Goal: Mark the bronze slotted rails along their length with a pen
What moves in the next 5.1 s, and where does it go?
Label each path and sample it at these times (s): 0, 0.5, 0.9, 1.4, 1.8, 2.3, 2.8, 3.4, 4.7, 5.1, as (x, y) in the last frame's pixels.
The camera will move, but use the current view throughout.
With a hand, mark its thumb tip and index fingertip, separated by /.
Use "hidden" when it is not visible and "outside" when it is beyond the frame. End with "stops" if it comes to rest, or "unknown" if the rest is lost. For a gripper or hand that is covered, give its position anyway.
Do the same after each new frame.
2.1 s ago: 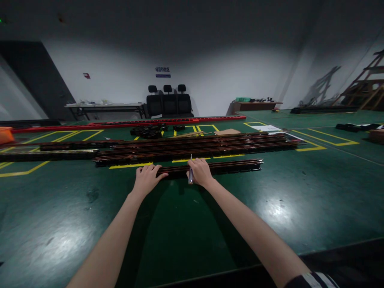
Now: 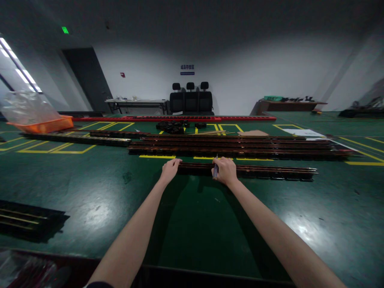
marker pen: (215, 170) (220, 160) (215, 145) (203, 155) (200, 159) (199, 161) (201, 159) (202, 158) (207, 154) (203, 158)
right hand: (215, 168)/(214, 166) (214, 151)/(211, 148) (203, 141)/(197, 147) (192, 157)/(194, 158) (190, 163)/(190, 162) (190, 165)/(188, 164) (191, 163)/(190, 163) (191, 163)/(190, 162) (195, 158)/(196, 158) (192, 161)/(192, 161)

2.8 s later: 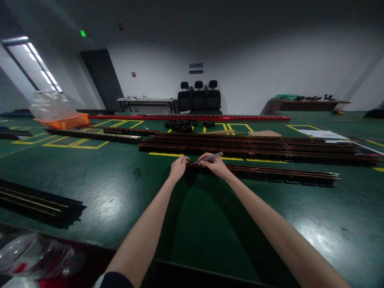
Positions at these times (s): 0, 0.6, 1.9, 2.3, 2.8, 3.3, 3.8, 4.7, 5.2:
marker pen: (211, 158) (211, 158) (217, 154) (212, 157) (215, 156) (218, 156) (221, 156) stops
right hand: (200, 162)/(199, 161) (200, 162)/(199, 161) (204, 157)/(205, 157) (201, 160)/(201, 160) (203, 158)/(204, 160) (208, 160)/(207, 160) (211, 160)/(210, 162) (211, 160)/(211, 160) (213, 158)/(213, 160)

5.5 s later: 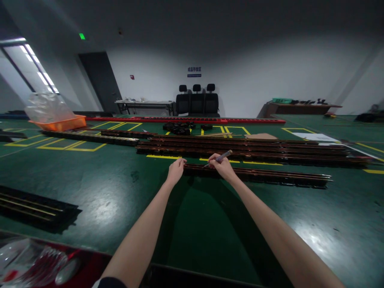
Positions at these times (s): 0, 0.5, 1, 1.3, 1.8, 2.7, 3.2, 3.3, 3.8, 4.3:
left hand: (182, 161)/(188, 163) (194, 170)/(196, 165) (194, 170)/(195, 165) (194, 170)/(195, 165) (195, 169)/(195, 165) (193, 168)/(195, 164) (191, 168)/(196, 165) (190, 168)/(195, 164) (192, 168)/(195, 165) (201, 171)/(195, 164)

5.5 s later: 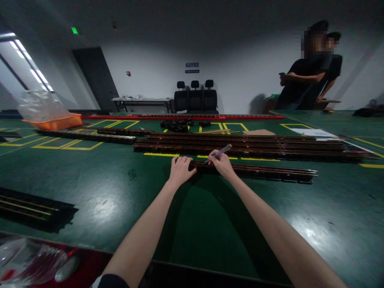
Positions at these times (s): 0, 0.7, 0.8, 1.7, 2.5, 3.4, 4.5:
bundle of bronze slotted rails: (239, 171) (239, 171) (239, 171) (239, 171) (237, 170) (235, 170) (230, 170)
left hand: (196, 167)/(193, 161) (197, 167)/(193, 162) (197, 167)/(193, 162) (197, 166)/(193, 162) (194, 166)/(193, 161) (192, 165)/(194, 162) (187, 165)/(194, 161)

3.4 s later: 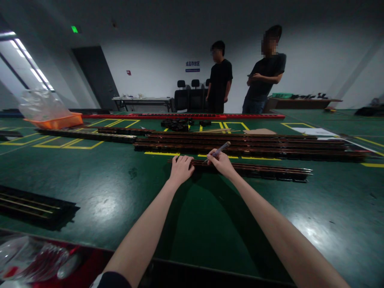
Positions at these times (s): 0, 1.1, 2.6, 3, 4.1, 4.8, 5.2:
bundle of bronze slotted rails: (235, 170) (231, 169) (229, 169) (229, 168) (227, 168) stops

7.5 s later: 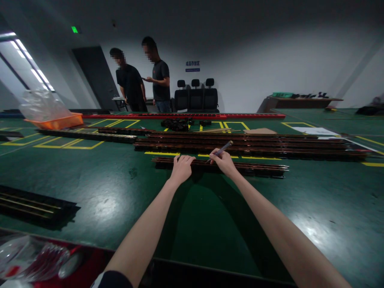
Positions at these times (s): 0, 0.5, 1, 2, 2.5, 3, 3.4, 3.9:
left hand: (188, 164)/(196, 159) (188, 164)/(196, 159) (187, 164)/(196, 159) (202, 166)/(195, 160) (199, 165)/(195, 160) stops

